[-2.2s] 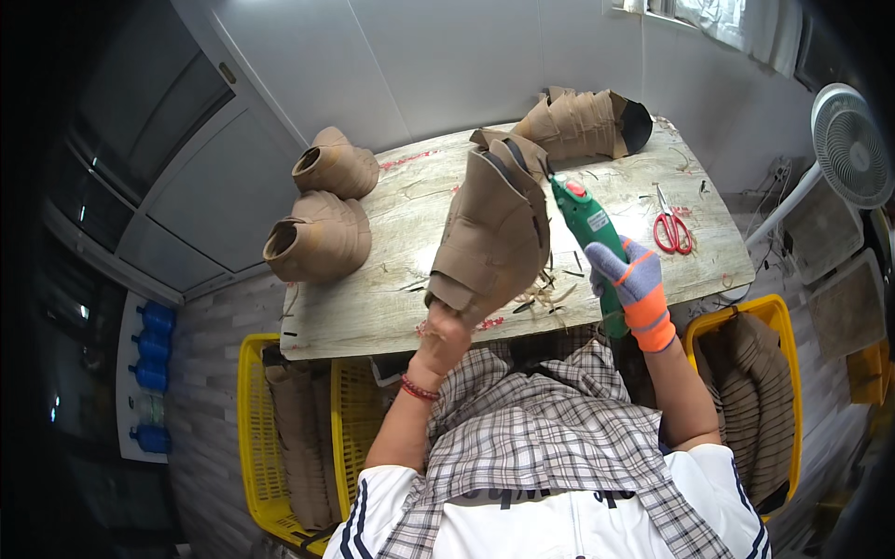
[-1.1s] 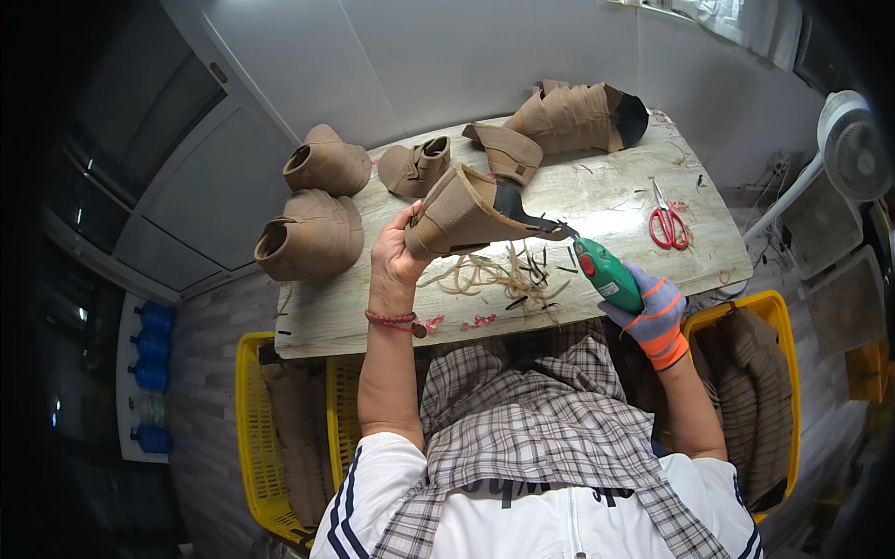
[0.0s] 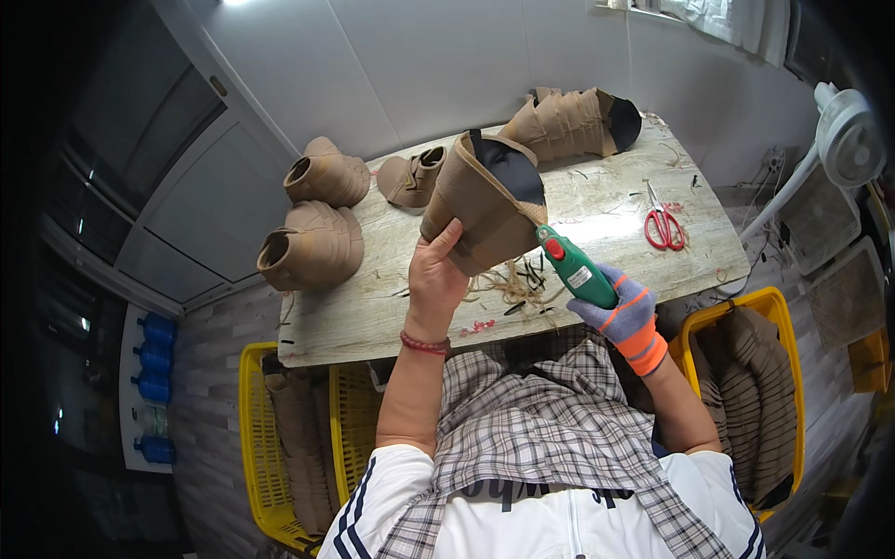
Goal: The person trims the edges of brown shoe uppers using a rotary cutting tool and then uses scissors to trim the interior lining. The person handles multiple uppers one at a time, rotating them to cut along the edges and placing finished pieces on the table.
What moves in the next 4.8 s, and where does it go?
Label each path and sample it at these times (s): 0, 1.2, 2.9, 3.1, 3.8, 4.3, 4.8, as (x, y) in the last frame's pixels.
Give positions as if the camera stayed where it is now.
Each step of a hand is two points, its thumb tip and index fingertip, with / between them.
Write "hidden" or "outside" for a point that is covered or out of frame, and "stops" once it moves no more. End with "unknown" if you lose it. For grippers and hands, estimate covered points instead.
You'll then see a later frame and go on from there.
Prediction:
green electric cutter: (576, 270) (625, 225) (596, 281) (597, 288) (610, 291) (607, 278) (617, 262)
brown shoe upper: (481, 203) (462, 178) (409, 156) stops
brown shoe upper: (504, 160) (504, 160) (500, 212) (506, 212) (522, 218) (528, 214) (538, 201)
left hand: (453, 222)/(459, 196) (454, 236)/(455, 213) (490, 231)/(487, 207) (493, 229)/(486, 203) (505, 232)/(504, 212) (528, 249)/(520, 226) (538, 269)/(539, 260)
right hand: (569, 307)/(588, 270) (624, 239)/(625, 251) (591, 311)/(609, 287) (589, 321)/(610, 288) (604, 322)/(623, 291) (599, 312)/(616, 286) (611, 291)/(617, 286)

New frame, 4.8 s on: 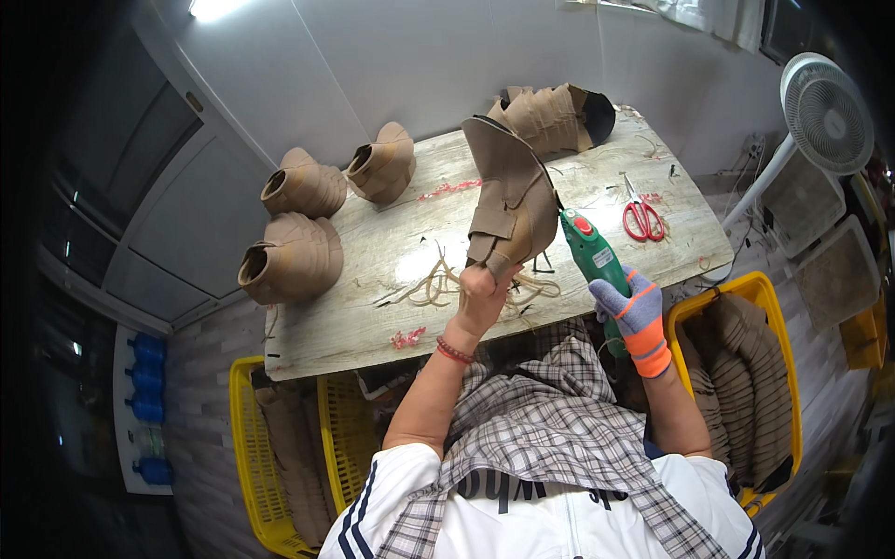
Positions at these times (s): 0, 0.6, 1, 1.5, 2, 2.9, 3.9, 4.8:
green electric cutter: (594, 256) (609, 248) (615, 273) (599, 292) (580, 296) (551, 263) (632, 262) (578, 271)
brown shoe upper: (510, 200) (520, 223) (461, 224) (464, 244) (473, 245) (459, 210) (356, 212) (356, 212)
brown shoe upper: hidden hidden hidden hidden hidden hidden (495, 138) (436, 220)
left hand: (515, 268)/(516, 259) (492, 291)/(506, 279) (407, 227)/(429, 216) (412, 241)/(424, 231) (424, 237)/(439, 229) (457, 251)/(454, 223) (473, 164)/(465, 162) (388, 219)/(402, 206)
right hand: (589, 286)/(596, 280) (612, 265)/(611, 272) (611, 300)/(627, 278) (599, 320)/(619, 284) (585, 326)/(602, 285) (551, 301)/(565, 269) (625, 289)/(633, 279) (576, 300)/(596, 268)

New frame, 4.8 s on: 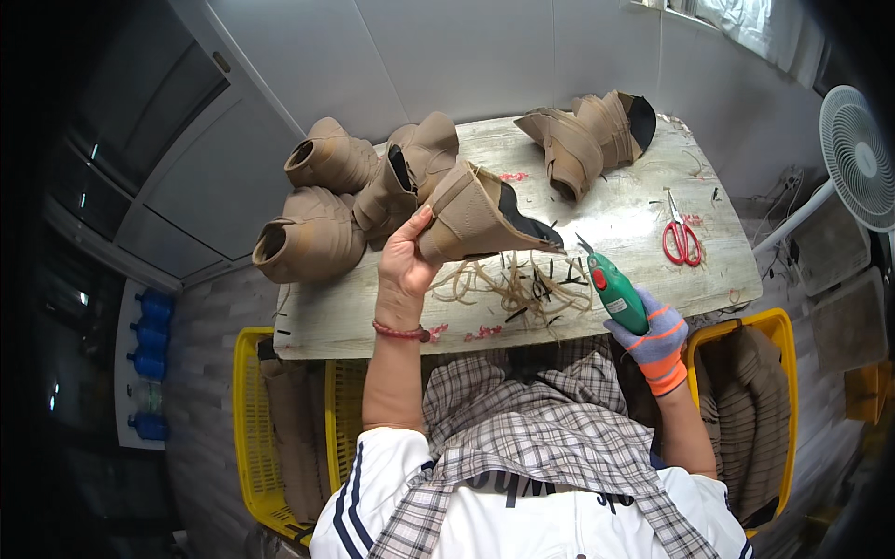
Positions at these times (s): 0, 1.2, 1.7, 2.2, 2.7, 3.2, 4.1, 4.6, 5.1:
green electric cutter: (615, 292) (599, 316) (596, 298) (607, 273) (627, 265) (669, 267) (622, 282) (616, 296) (628, 293)
brown shoe upper: (475, 217) (504, 240) (499, 219) (517, 197) (536, 217) (429, 89) (409, 125) stops
brown shoe upper: (564, 154) (564, 154) (564, 154) (564, 154) (564, 154) (564, 154) (528, 224) (532, 237) (541, 229)
brown shoe upper: hidden hidden hidden hidden hidden hidden (560, 190) (557, 190) (562, 160)
left hand: (422, 210)/(440, 197) (455, 235)/(476, 223) (474, 259)/(473, 223) (518, 281)/(522, 262) (498, 310)/(498, 314) (424, 129)/(419, 112) (511, 230)/(515, 208) (533, 273)/(531, 250) (537, 303)/(539, 287)
right hand: (609, 321)/(635, 292) (596, 350)/(624, 310) (586, 339)/(610, 297) (595, 311)/(612, 285) (619, 289)/(621, 285) (661, 290)/(662, 293) (613, 314)/(632, 296) (607, 329)/(621, 314) (623, 314)/(628, 315)

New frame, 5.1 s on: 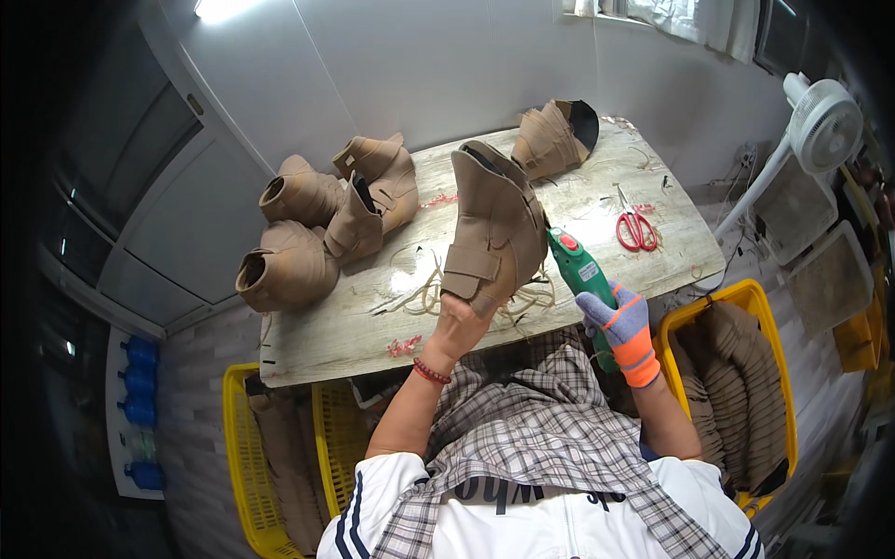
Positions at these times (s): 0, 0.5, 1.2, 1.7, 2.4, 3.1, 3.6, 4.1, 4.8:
green electric cutter: (582, 277) (614, 262) (593, 305) (583, 304) (563, 284) (585, 258) (609, 261) (574, 273) (593, 255)
brown shoe upper: (494, 231) (478, 256) (467, 261) (467, 260) (460, 228) (483, 190) (445, 122) (489, 208) (514, 210)
brown shoe upper: (506, 168) (514, 223) (504, 245) (505, 244) (489, 187) (513, 155) (482, 148) stops
left hand: (501, 301)/(500, 285) (454, 271)/(464, 249) (412, 251)/(424, 243) (413, 247)/(428, 239) (426, 244)/(439, 222) (483, 249)/(470, 235) (456, 139)/(452, 144) (473, 213)/(475, 196) (510, 276)/(513, 262)
right hand: (580, 296)/(586, 298) (609, 286)/(617, 279) (592, 335)/(608, 299) (586, 334)/(600, 295) (560, 320)/(577, 283) (577, 290)/(586, 274) (598, 288)/(611, 276) (567, 304)/(587, 281) (586, 283)/(590, 281)

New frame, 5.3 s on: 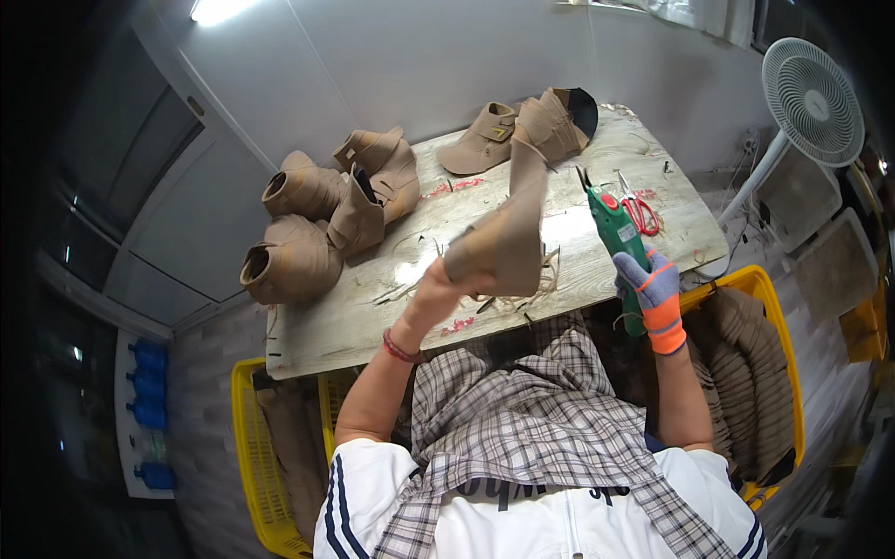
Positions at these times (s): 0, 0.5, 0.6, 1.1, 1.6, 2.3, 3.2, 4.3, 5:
green electric cutter: (618, 235) (594, 288) (593, 288) (583, 289) (569, 279) (574, 251) (637, 266) (580, 276) (566, 277)
brown shoe upper: (503, 235) (457, 241) (459, 240) (470, 241) (474, 227) (483, 185) (445, 147) stops
nested brown shoe uppers: (555, 124) (555, 124) (555, 124) (555, 124) (555, 124) (555, 124) (556, 136) (448, 232) (464, 228)
left hand: (479, 274)/(486, 248) (407, 228)/(417, 222) (409, 229)/(418, 223) (424, 230)/(433, 224) (423, 221)/(439, 205) (482, 235)/(481, 221) (531, 139)/(532, 145) (378, 230)/(397, 217) (403, 233)/(421, 219)
right hand: (614, 257)/(618, 261) (594, 317)/(610, 280) (592, 319)/(608, 281) (585, 320)/(600, 279) (567, 314)/(585, 271) (565, 289)/(582, 257) (625, 289)/(634, 281) (582, 305)/(601, 263) (567, 312)/(588, 265)

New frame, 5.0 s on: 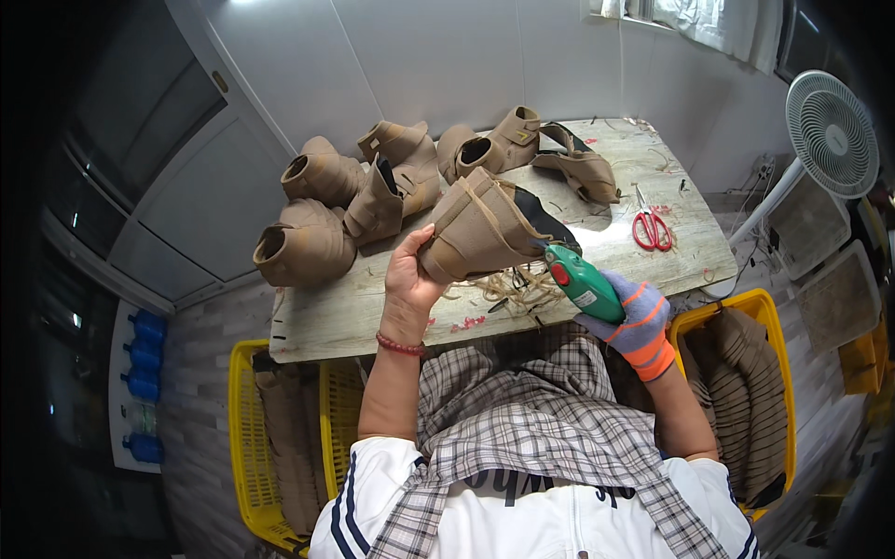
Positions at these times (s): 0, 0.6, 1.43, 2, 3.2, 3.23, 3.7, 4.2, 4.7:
green electric cutter: (582, 284) (574, 275) (582, 249) (595, 236) (610, 270) (611, 271) (607, 278) (599, 266) (597, 252)
nested brown shoe uppers: (484, 228) (459, 202) (488, 194) (505, 216) (482, 201) (482, 201) (497, 214) (507, 192) (521, 187)
left hand: (424, 227)/(443, 214) (415, 241)/(418, 209) (481, 273)/(483, 265) (460, 306)/(471, 293) (428, 180)/(445, 173) (429, 182)/(447, 174) (451, 192)/(463, 186) (463, 191)/(480, 173) (512, 233)/(515, 206)
right hand: (579, 318)/(605, 273) (568, 313)/(592, 273) (574, 283)/(588, 263) (590, 255)/(594, 261) (604, 300)/(629, 265) (605, 301)/(629, 266) (605, 309)/(628, 268) (596, 301)/(616, 266) (588, 287)/(608, 254)

